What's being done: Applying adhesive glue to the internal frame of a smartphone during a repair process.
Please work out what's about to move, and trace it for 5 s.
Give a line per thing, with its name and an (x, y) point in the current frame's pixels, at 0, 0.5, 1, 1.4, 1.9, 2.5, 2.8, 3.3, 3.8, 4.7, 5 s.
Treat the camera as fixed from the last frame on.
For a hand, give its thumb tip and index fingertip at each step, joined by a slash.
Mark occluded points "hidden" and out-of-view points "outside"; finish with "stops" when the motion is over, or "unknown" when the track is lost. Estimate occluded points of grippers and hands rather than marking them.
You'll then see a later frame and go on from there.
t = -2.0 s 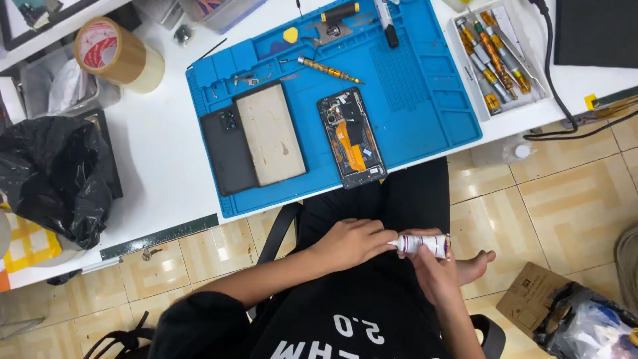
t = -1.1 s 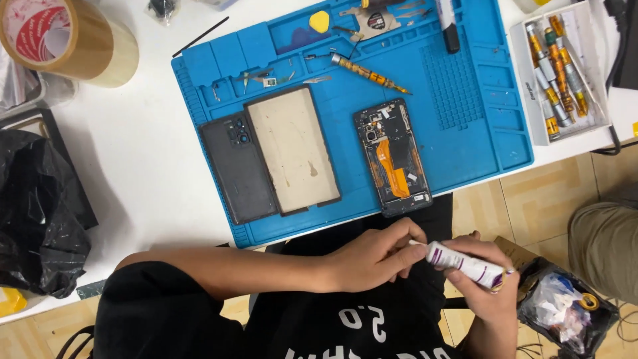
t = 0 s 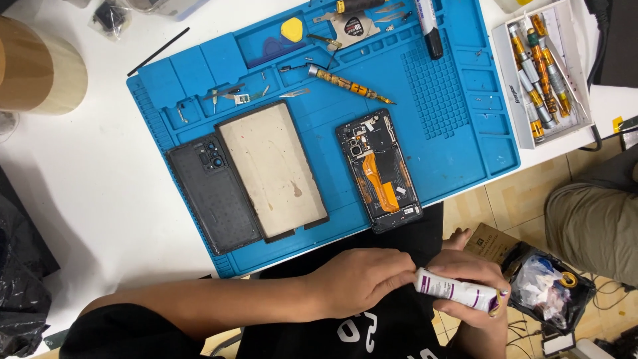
white and purple glue tube: (458, 290) (460, 283) (455, 289) (460, 296) (450, 291) (458, 272) (449, 264) (451, 265) (463, 277) (526, 199) (508, 187)
small white glue cap: (411, 282) (413, 271) hidden hidden hidden hidden (416, 268) (413, 272) (409, 277) (425, 290) (423, 300)
left hand: (411, 279)/(404, 282) (414, 279)/(408, 280) (412, 275)/(407, 279) (414, 288)/(401, 295) (408, 266)/(403, 288) (398, 295)/(407, 285) (400, 308)/(419, 284) (398, 280)/(391, 302) (406, 314)/(410, 292) (430, 299)/(434, 291) (432, 309)/(426, 296)
right hand: (434, 305)/(436, 271) (442, 304)/(436, 269) (432, 300)/(431, 271) (443, 309)/(434, 279) (425, 296)/(426, 271) (461, 276)/(441, 243) (456, 266)/(435, 232) (448, 268)/(433, 233) (457, 286)/(435, 251) (519, 205)/(508, 178) (485, 188)/(485, 162)

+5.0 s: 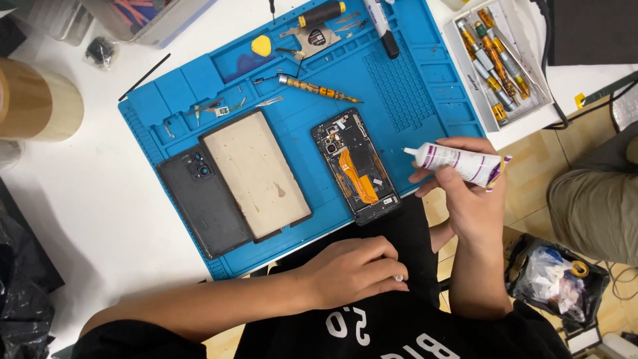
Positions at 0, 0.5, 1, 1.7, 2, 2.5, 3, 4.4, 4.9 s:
white and purple glue tube: (459, 164) (412, 123) (404, 120) (394, 109) (392, 108) (390, 108) (392, 110) (397, 111) (400, 115)
small white glue cap: (398, 278) hidden hidden (381, 173) (379, 168) (378, 166) (381, 171) (385, 174) (389, 179)
left hand: (406, 285)/(400, 275) (415, 191)/(388, 205) (398, 180)/(375, 184) (377, 170)/(385, 184) (378, 170)/(383, 180) (376, 168)/(382, 179) (381, 173)/(389, 181) (389, 178)/(392, 184) (391, 183)/(393, 189)
right hand: (437, 166)/(438, 144) (388, 128)/(402, 106) (381, 122)/(401, 103) (379, 117)/(399, 102) (379, 116)/(398, 101) (377, 116)/(395, 100) (379, 116)/(396, 101) (382, 117)/(397, 105) (384, 120)/(400, 108)

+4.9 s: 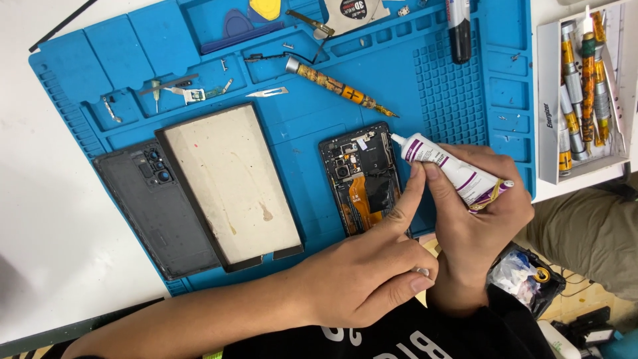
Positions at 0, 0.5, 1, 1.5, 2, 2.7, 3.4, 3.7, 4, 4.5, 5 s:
white and purple glue tube: (455, 172) (457, 179) (458, 182) (460, 186) (464, 188) (469, 192) (470, 195) (471, 197) (470, 198) stops
small white glue cap: (423, 271) (424, 280) (425, 282) (423, 285) (427, 289) (429, 293) (428, 294) (430, 295) stops
left hand: (425, 282)/(426, 289) (426, 289)/(431, 292) (428, 294)/(429, 295) (425, 294)/(428, 298) (426, 299)/(429, 300) (430, 302)/(430, 306) (428, 306)/(427, 308) (430, 305)/(432, 309) (428, 305)/(428, 309) (431, 307)/(430, 311) (432, 309)/(434, 312)
right hand: (425, 160)/(451, 150) (428, 163)/(450, 158) (429, 166)/(453, 164) (431, 170)/(456, 169) (434, 173)/(460, 175) (439, 175)/(463, 180) (441, 176)/(466, 186) (442, 177)/(467, 188) (442, 179)/(466, 187) (443, 185)/(467, 189) (442, 186)/(464, 190)

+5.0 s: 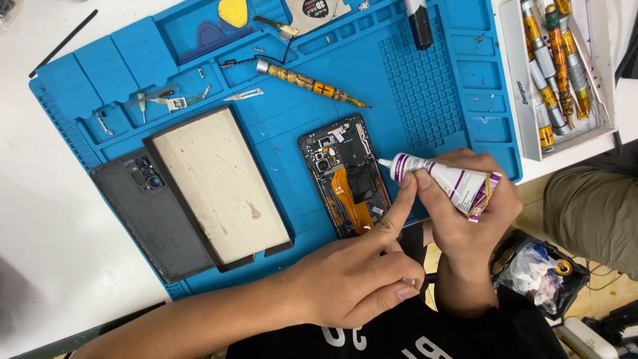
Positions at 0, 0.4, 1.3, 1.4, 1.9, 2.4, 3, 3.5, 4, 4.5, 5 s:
white and purple glue tube: (445, 182) (445, 183) (449, 188) (449, 188) (452, 192) (451, 193) (453, 198) (454, 201) (457, 207) stops
left hand: (411, 290)/(415, 294) (411, 290)/(413, 297) (415, 292)/(412, 296) (413, 292)/(412, 297) (418, 294)/(406, 296) (417, 296)/(405, 298) (417, 297)/(409, 295) (416, 297)/(409, 297) (415, 302)/(406, 300) stops
right hand: (418, 171)/(439, 173) (419, 172)/(440, 174) (423, 175)/(441, 176) (422, 176)/(442, 178) (420, 180)/(442, 180) (421, 182)/(442, 182) (423, 186)/(444, 186) (423, 189)/(443, 189) (429, 195)/(446, 195) (424, 197)/(444, 193) (424, 197)/(448, 199)

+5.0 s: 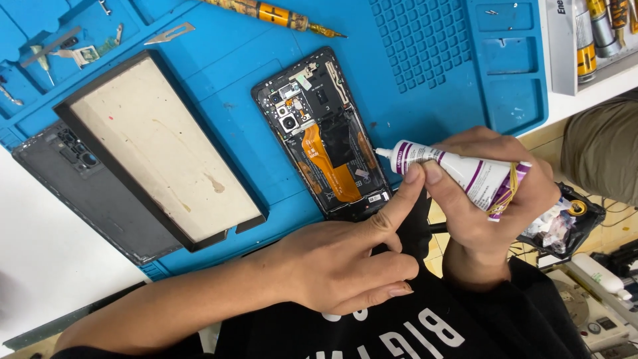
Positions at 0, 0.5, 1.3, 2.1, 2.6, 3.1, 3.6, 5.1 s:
white and purple glue tube: (460, 175) (460, 179) (465, 191) (469, 202) (472, 207) (474, 214) (475, 219) (470, 233)
left hand: (406, 287)/(397, 279) (407, 290)/(396, 286) (408, 294)/(402, 286) (411, 299)/(401, 289) (410, 300)/(392, 292) (406, 302)/(381, 294) (407, 307)/(384, 296) (411, 295)/(377, 290)
right hand: (419, 160)/(448, 162) (417, 167)/(444, 164) (425, 176)/(447, 171) (433, 186)/(453, 182) (435, 192)/(458, 190) (438, 202)/(460, 197) (439, 208)/(464, 204) (440, 216)/(450, 218)

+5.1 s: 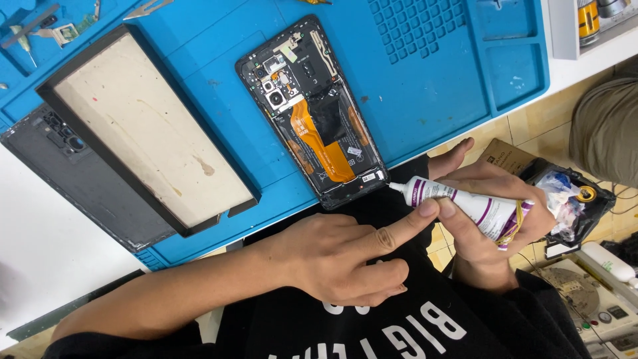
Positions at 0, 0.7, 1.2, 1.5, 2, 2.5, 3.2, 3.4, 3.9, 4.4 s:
white and purple glue tube: (467, 208) (451, 221) (451, 228) (448, 228) (436, 231) (430, 233) (419, 235) (415, 236) (408, 239) (397, 239)
left hand: (406, 275)/(371, 270) (393, 282)/(366, 279) (387, 291)/(355, 286) (386, 293)/(356, 289) (388, 296)/(353, 291) (383, 299)/(351, 294) (381, 305)/(354, 298) (378, 305)/(351, 300) (375, 308)/(353, 304) (373, 317)/(352, 313)
right hand: (435, 193)/(446, 194) (420, 208)/(437, 205) (424, 213)/(451, 208) (420, 212)/(443, 206) (411, 215)/(424, 204) (404, 218)/(422, 209) (391, 219)/(408, 216) (390, 221)/(403, 219) (381, 225)/(395, 221) (373, 226)/(386, 222)

